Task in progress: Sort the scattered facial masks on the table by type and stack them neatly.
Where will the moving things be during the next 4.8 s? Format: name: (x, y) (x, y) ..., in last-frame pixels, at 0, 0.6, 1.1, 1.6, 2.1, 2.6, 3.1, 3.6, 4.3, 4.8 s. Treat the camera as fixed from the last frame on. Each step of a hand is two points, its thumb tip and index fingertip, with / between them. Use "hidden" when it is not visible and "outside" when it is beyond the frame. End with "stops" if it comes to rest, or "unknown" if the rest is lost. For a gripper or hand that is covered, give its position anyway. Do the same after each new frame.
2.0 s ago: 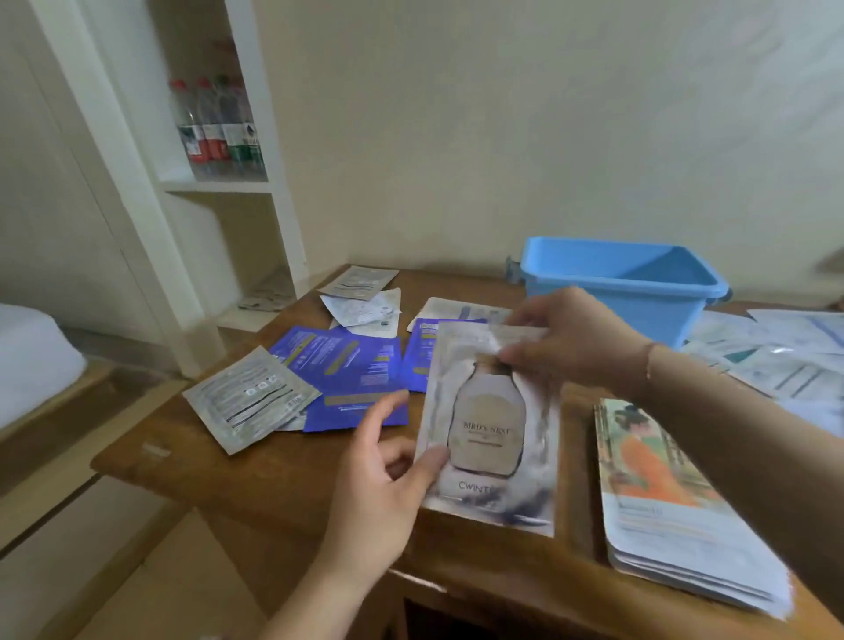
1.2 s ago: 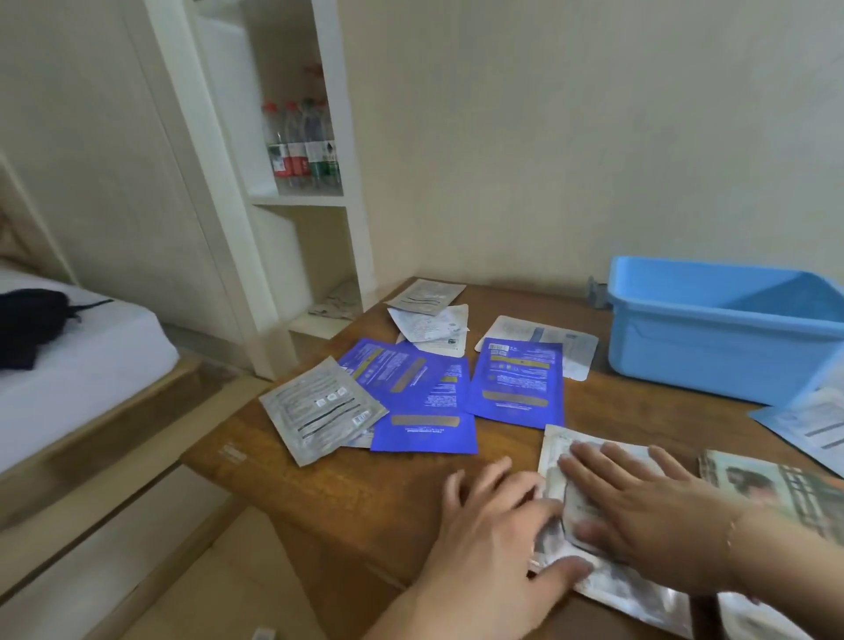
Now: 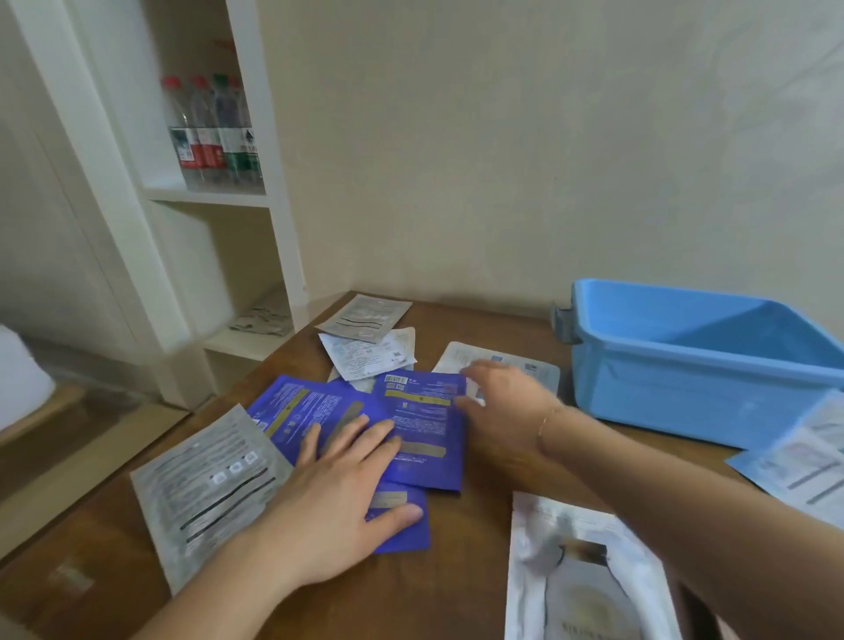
blue illustrated mask packet: (498, 369) (516, 437) (532, 441) (477, 516) (670, 535) (806, 639) outside (774, 614) stops
purple mask packet: (393, 515) (368, 519) stops
left hand: (419, 503)/(403, 425) (507, 400)/(504, 367) (512, 399)/(511, 401) (452, 483)/(451, 460) outside/(632, 511) outside outside outside/(759, 624) (407, 418)/(376, 372) (410, 417)/(373, 372)
right hand: (451, 396)/(455, 374) (533, 469)/(514, 426) (605, 424)/(590, 412) (562, 462)/(535, 398) (697, 438)/(725, 447) (835, 527)/(820, 501) (794, 548)/(781, 536) (808, 507)/(790, 498) (400, 362)/(401, 334) (413, 364)/(411, 330)

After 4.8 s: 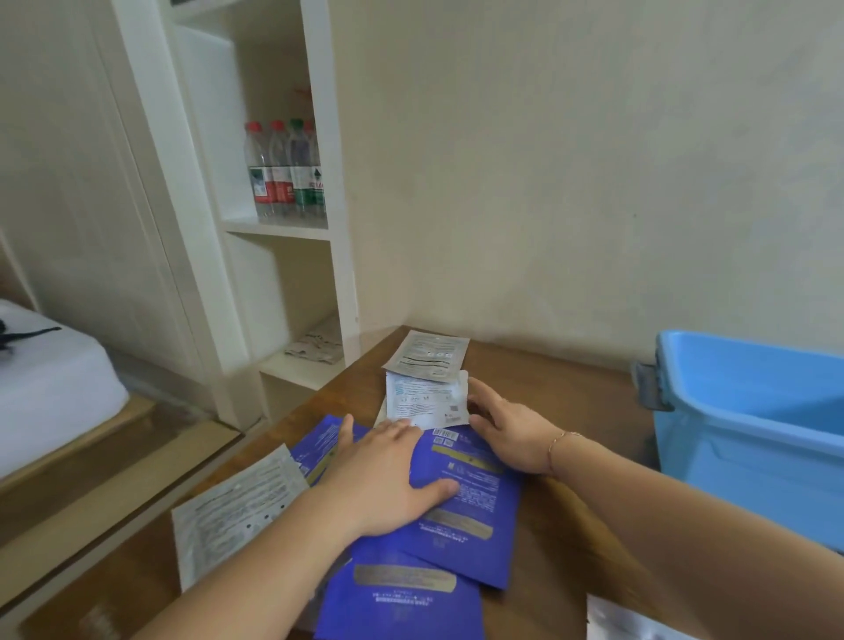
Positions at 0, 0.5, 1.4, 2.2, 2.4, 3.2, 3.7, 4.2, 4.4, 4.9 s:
green illustrated mask packet: (455, 385) (498, 404) (594, 499) (621, 496) (647, 550) outside outside outside hidden hidden
white mask packet with teal logo: (426, 400) (414, 411) (414, 411) (414, 411) (414, 411) (414, 411) (414, 411) (414, 411) (419, 406) (485, 425)
left hand: (462, 480)/(422, 419) (462, 480)/(396, 427) (514, 531)/(484, 467) (601, 520)/(599, 517) (658, 603)/(618, 521) unknown
right hand: (466, 414)/(465, 375) (505, 444)/(504, 433) (580, 567)/(577, 523) (716, 412)/(719, 378) (673, 491)/(671, 446) outside outside unknown

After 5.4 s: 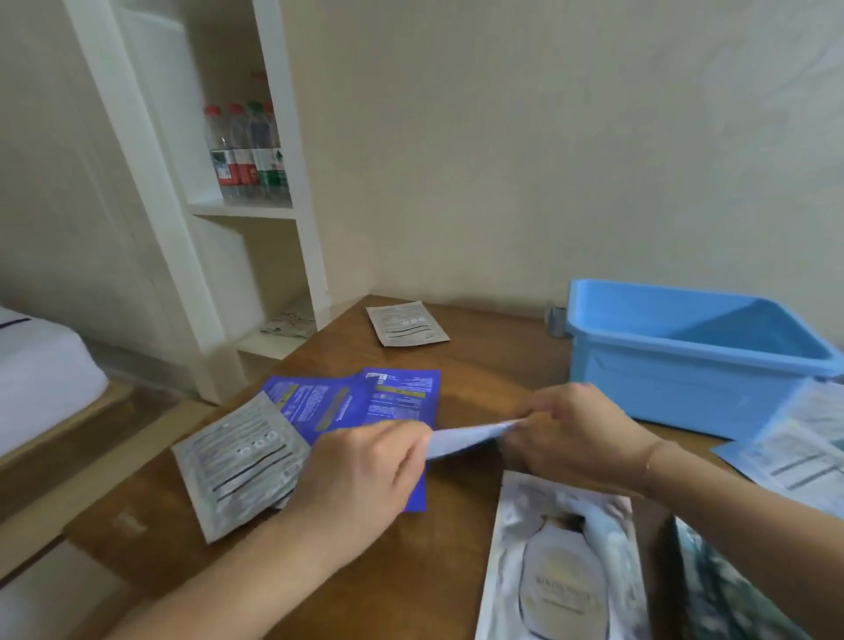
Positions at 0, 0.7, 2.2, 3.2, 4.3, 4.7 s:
white mask packet with teal logo: (471, 437) (466, 394) stops
silver bird's nest mask packet: (241, 462) (226, 446) (374, 463) (563, 591) (649, 543) (649, 543)
left hand: (418, 436)/(419, 451) (336, 475)/(317, 416) (332, 522)/(307, 441) outside/(528, 634) outside outside
right hand: (502, 431)/(503, 434) (495, 406)/(496, 399) (441, 417)/(436, 406) (580, 499)/(599, 495) outside outside

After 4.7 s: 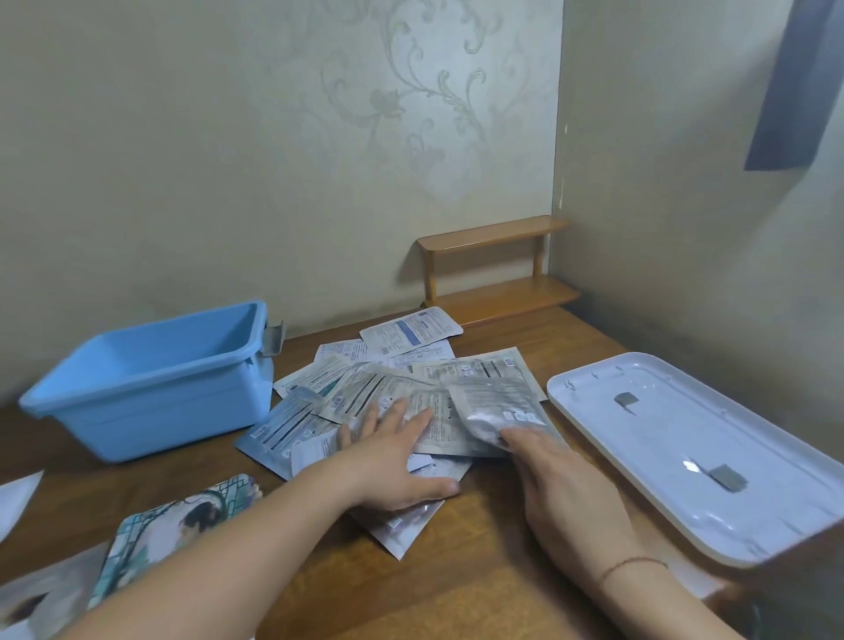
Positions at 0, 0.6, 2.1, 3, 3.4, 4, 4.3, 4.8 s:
blue illustrated mask packet: (411, 330) (411, 330) (398, 331) (410, 341) (409, 445) (232, 495) (113, 554) (121, 623)
green illustrated mask packet: (316, 376) (316, 376) (297, 390) stops
large shiny silver mask packet: (501, 412) (510, 554) hidden (512, 502) stops
white printed mask packet: (323, 451) (320, 518) (394, 498) stops
silver mask packet with black stripes: (422, 409) (420, 430) stops
silver mask packet with black stripes: (409, 512) hidden hidden hidden (391, 611) stops
left hand: (457, 489)/(432, 405) (445, 590)/(472, 487) (331, 478)/(343, 405) (348, 422)/(332, 368) (394, 390)/(402, 405) (211, 504)/(233, 469) outside/(19, 563) outside/(72, 593)
right hand: (518, 451)/(495, 424) (474, 418)/(454, 389) (424, 348)/(401, 338) (440, 327)/(445, 327) (433, 404)/(444, 394) (299, 404)/(299, 399) (209, 447)/(204, 433) (188, 489)/(223, 427)

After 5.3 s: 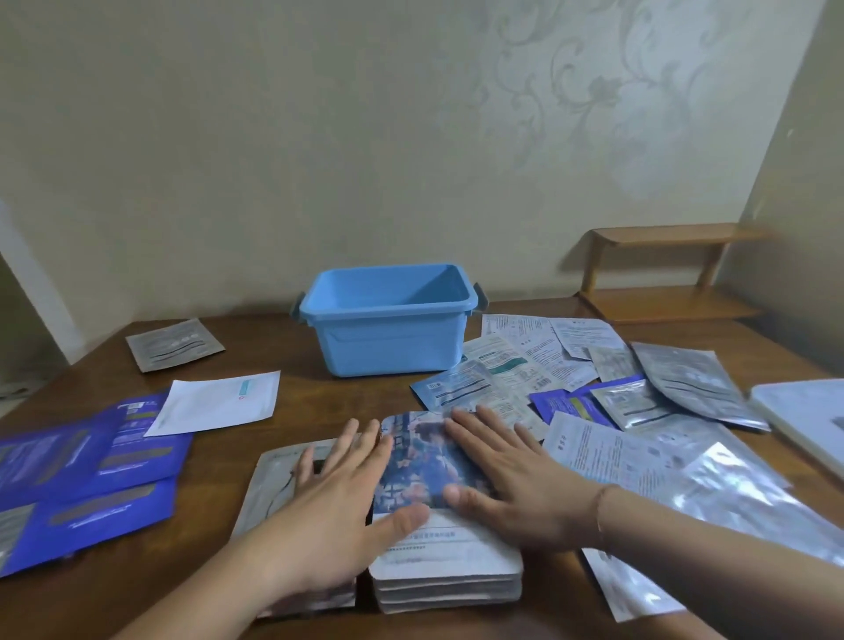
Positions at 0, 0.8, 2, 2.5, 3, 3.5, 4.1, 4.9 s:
blue illustrated mask packet: (442, 495) (431, 465) (431, 465) (431, 465) (431, 465) hidden hidden hidden
green illustrated mask packet: (505, 367) (515, 354) (568, 354) (587, 307) (516, 408) (428, 479) (438, 491) (465, 490)
left hand: (427, 506)/(389, 420) (538, 391)/(529, 354) (518, 422)/(525, 375) (554, 279)/(565, 331) (506, 395)/(526, 402) (385, 478)/(363, 402) (379, 441)/(354, 411) (431, 455)/(407, 430)
right hand: (445, 487)/(441, 412) (565, 375)/(561, 359) (601, 343)/(607, 351) (602, 298)/(614, 302) (542, 361)/(542, 344) (451, 435)/(465, 374) (474, 428)/(494, 390) (495, 468)/(497, 411)

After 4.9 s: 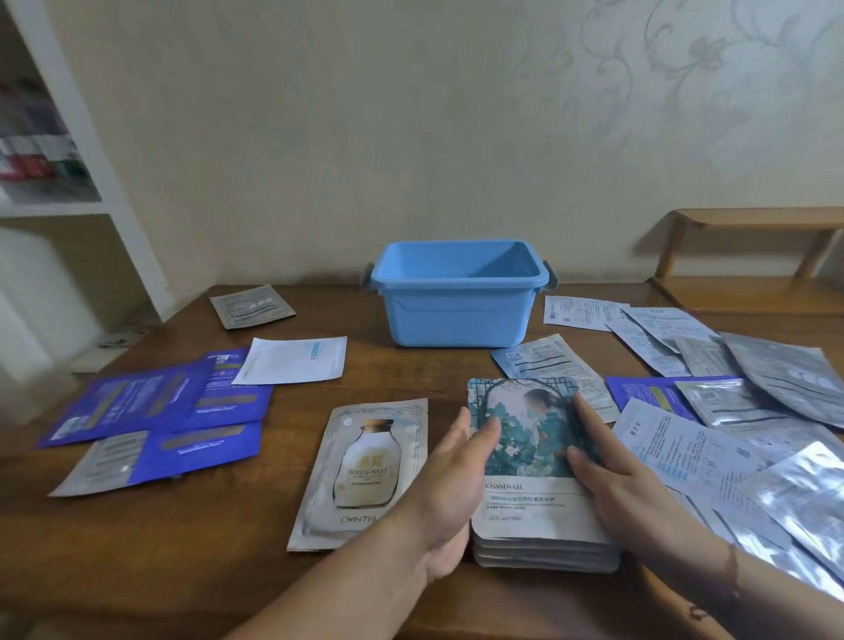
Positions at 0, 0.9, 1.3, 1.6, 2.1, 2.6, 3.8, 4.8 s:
silver bird's nest mask packet: (102, 465) (102, 465) (110, 472) (131, 480) (129, 569) (23, 561) (363, 432) (361, 472)
purple mask packet: (235, 392) (235, 392) (235, 392) (259, 364) (268, 355) stops
purple mask packet: (198, 447) (198, 447) (193, 451) (227, 404) (264, 397) stops
purple mask packet: (129, 402) (129, 402) (129, 402) (129, 402) (117, 445) (188, 403) stops
left hand: (503, 422)/(475, 398) (213, 494)/(214, 439) (123, 537)/(125, 451) (90, 600)/(102, 489) (30, 611)/(47, 603) outside (332, 492)/(306, 423) unknown
right hand: (562, 443)/(567, 388) (286, 449)/(272, 404) (167, 485)/(159, 439) (209, 432)/(216, 392) (101, 512)/(85, 483) (11, 599)/(6, 476) (395, 374)/(390, 350) (390, 401)/(402, 353)

